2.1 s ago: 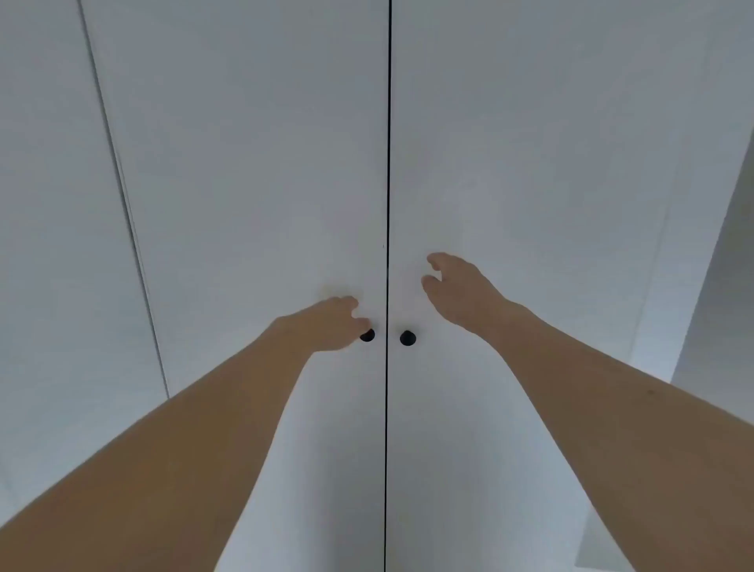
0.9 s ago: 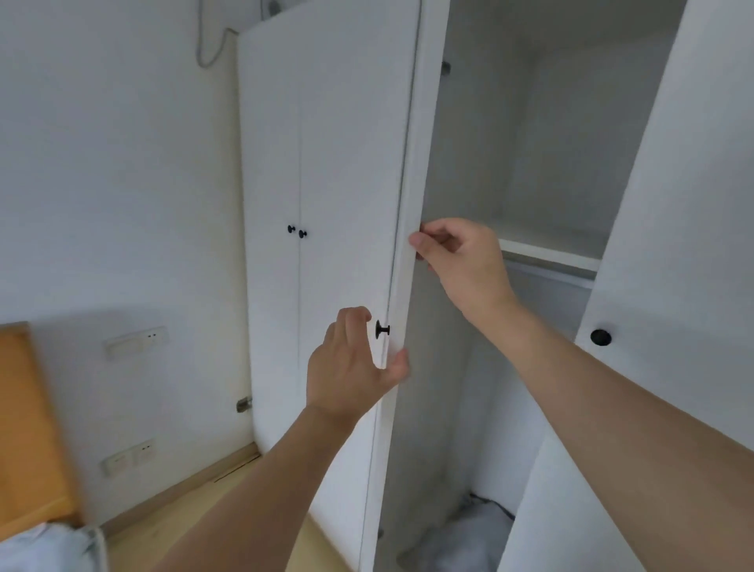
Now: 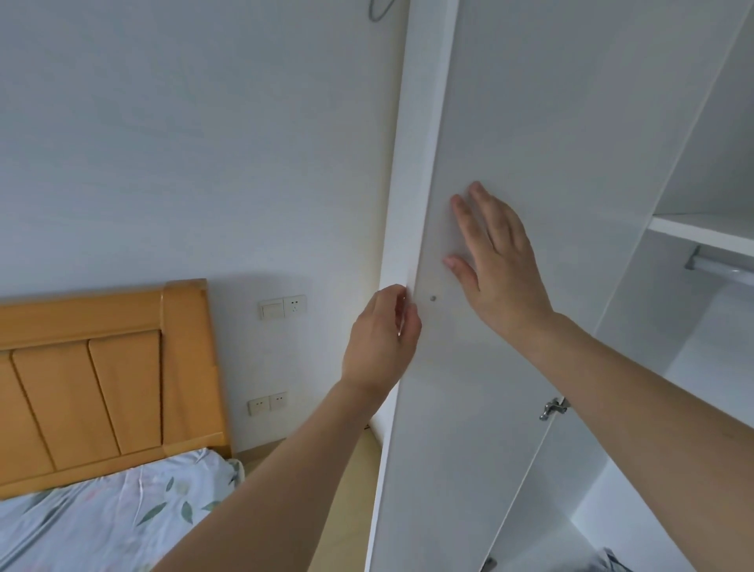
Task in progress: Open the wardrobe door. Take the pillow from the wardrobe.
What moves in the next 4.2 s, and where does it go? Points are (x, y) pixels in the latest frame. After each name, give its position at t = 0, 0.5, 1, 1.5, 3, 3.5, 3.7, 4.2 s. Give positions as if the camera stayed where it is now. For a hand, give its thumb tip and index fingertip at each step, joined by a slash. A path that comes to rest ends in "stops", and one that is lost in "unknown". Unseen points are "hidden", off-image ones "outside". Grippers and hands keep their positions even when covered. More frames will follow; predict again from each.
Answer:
white wardrobe door with black knob: (507, 342) (668, 257) stops
left hand: (408, 305)/(408, 303) (703, 333)/(687, 276) outside outside unknown
right hand: (451, 255)/(461, 200) outside outside outside unknown

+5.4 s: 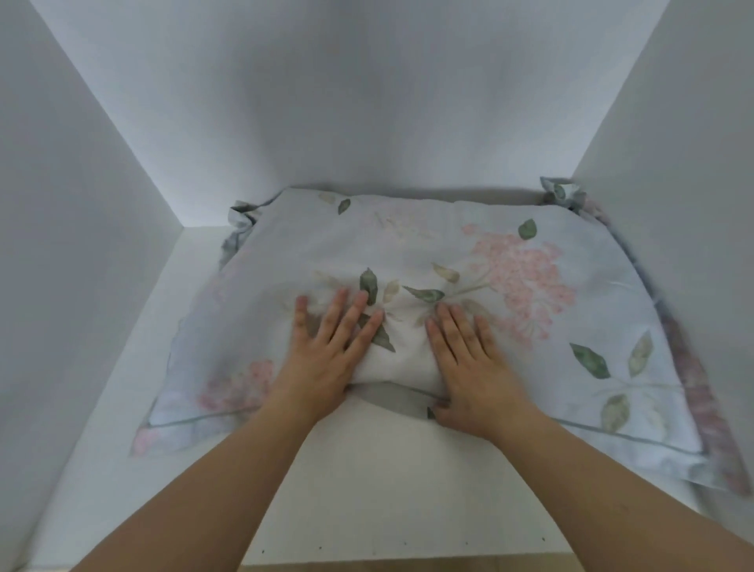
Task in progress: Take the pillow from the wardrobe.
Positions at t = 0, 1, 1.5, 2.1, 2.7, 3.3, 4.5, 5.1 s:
left hand: (346, 373)/(373, 309) (262, 176)/(284, 188) unknown
right hand: (437, 415)/(437, 325) (484, 131)/(454, 159) unknown

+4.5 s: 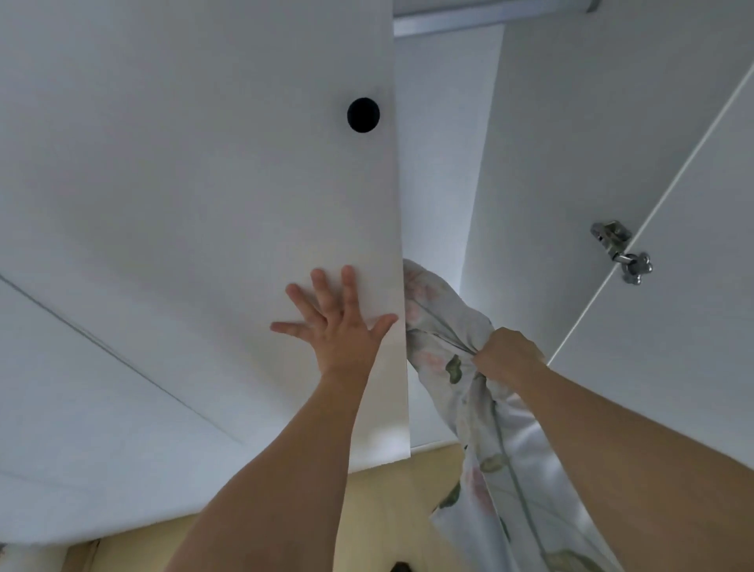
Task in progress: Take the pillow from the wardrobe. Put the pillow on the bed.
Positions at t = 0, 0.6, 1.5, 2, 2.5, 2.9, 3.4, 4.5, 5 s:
white wardrobe door with black knob: (247, 224) (217, 221) stops
white wardrobe door with black knob: (672, 318) (672, 318) (672, 318) outside (605, 141) (525, 184) (539, 149) (532, 152) hidden
floral pillow: (483, 419) (579, 510) hidden outside outside outside (572, 509) (457, 532) hidden
left hand: (399, 316)/(336, 264) (529, 357)/(503, 288) outside outside (564, 410)/(566, 359) (476, 342)/(475, 311) (475, 290)/(475, 282) (332, 492)/(323, 431) outside
right hand: (487, 356)/(492, 353) (604, 445)/(613, 440) unknown

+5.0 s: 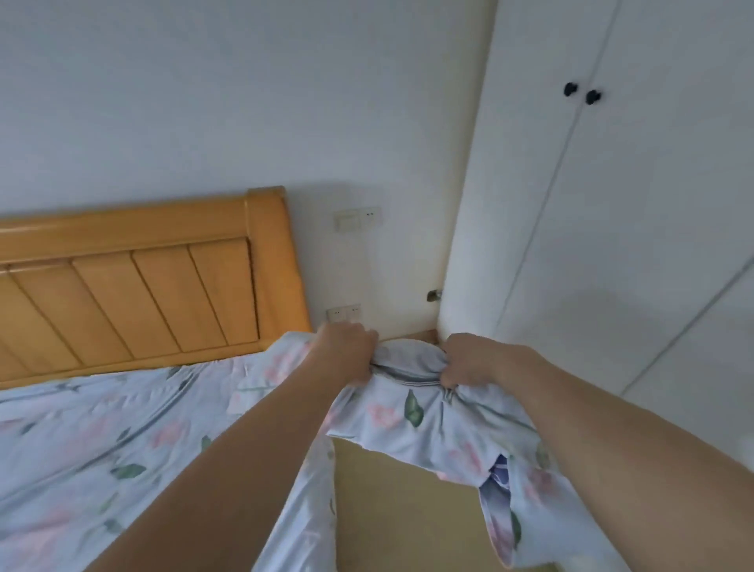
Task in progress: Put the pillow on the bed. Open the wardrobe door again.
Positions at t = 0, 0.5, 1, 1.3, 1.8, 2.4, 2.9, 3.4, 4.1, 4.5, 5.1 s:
white wardrobe door with black knob: (512, 153) (512, 153) (512, 153) (512, 153) (512, 153) (512, 153) (512, 153) (512, 153) (512, 153) (512, 153) (553, 21)
floral pillow: (430, 419) (235, 321) (180, 289) (175, 328) (194, 406) (205, 419) (196, 382) (196, 382) hidden hidden hidden
left hand: (362, 360)/(367, 346) (176, 345)/(183, 340) (127, 342)/(122, 324) (112, 388)/(110, 362) (142, 471)/(137, 450) (149, 511)/(128, 482) (196, 418)/(170, 415) (268, 258)/(249, 235) (533, 72)/(524, 30) (573, 63)/(582, 50) (564, 83)/(565, 86)
right hand: (448, 382)/(456, 379) (260, 334)/(266, 333) (194, 314)/(201, 304) (179, 355)/(171, 354) (191, 456)/(172, 437) (206, 470)/(192, 453) (239, 388)/(229, 369) (305, 251)/(306, 226) (633, 81)/(656, 45) outside outside

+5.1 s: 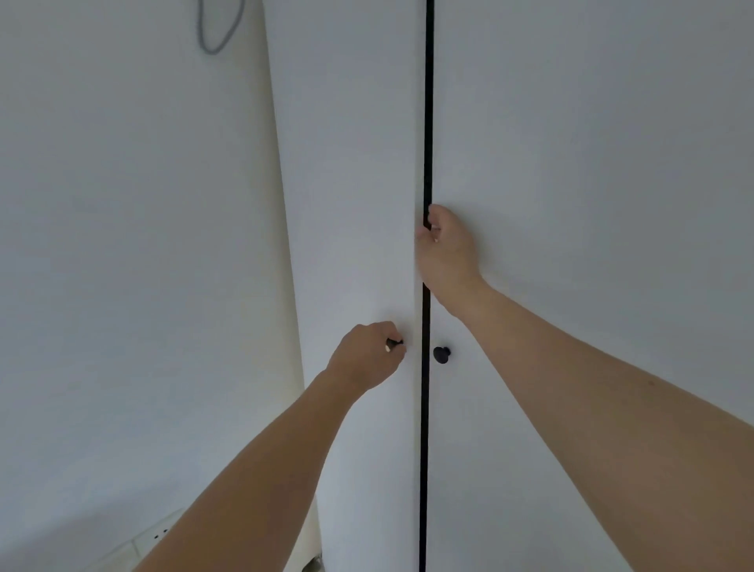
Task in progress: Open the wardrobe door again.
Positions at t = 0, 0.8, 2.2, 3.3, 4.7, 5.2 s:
white wardrobe door with black knob: (356, 271) (235, 314) (200, 303) (254, 248) stops
white wardrobe door with black knob: (589, 271) (589, 271) hidden (681, 294) outside hidden
left hand: (398, 343)/(399, 342) (215, 370)/(181, 325) (155, 325)/(132, 300) (409, 294)/(431, 296) unknown
right hand: (422, 230)/(415, 220) (173, 223)/(182, 175) (217, 257)/(209, 223) (430, 203)/(451, 192) unknown

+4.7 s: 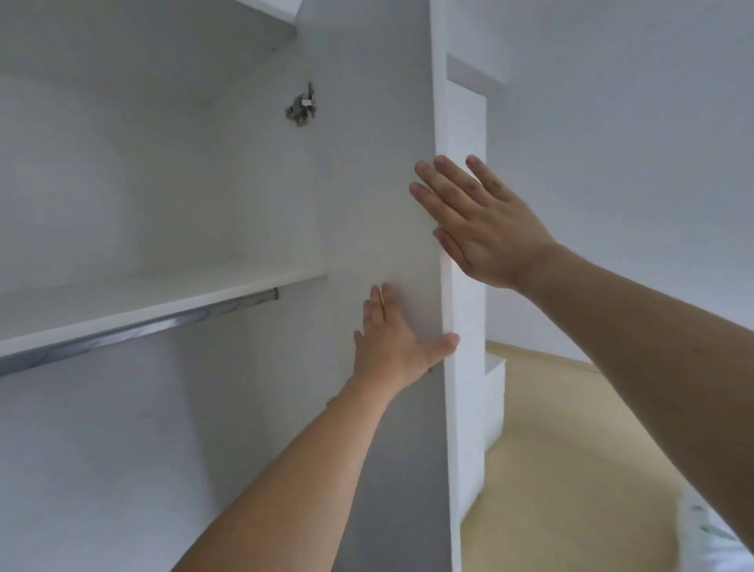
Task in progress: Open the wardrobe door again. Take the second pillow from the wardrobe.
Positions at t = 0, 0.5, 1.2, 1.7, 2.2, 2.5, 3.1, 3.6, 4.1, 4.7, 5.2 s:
white wardrobe door with black knob: (389, 271) (422, 255) outside stops
floral pillow: outside outside outside outside outside outside outside outside outside (184, 499) (132, 564)
left hand: (458, 333)/(383, 284) (511, 302)/(436, 266) (276, 370)/(237, 334) (175, 509)/(141, 487) outside/(156, 566) outside outside outside outside (125, 540)/(128, 541) (88, 571)/outside
right hand: (440, 222)/(422, 176) (501, 224)/(496, 182) (293, 313)/(295, 273) (219, 457)/(223, 426) (232, 546)/(236, 516) outside outside outside outside (220, 479)/(212, 476) (155, 547)/(157, 533)

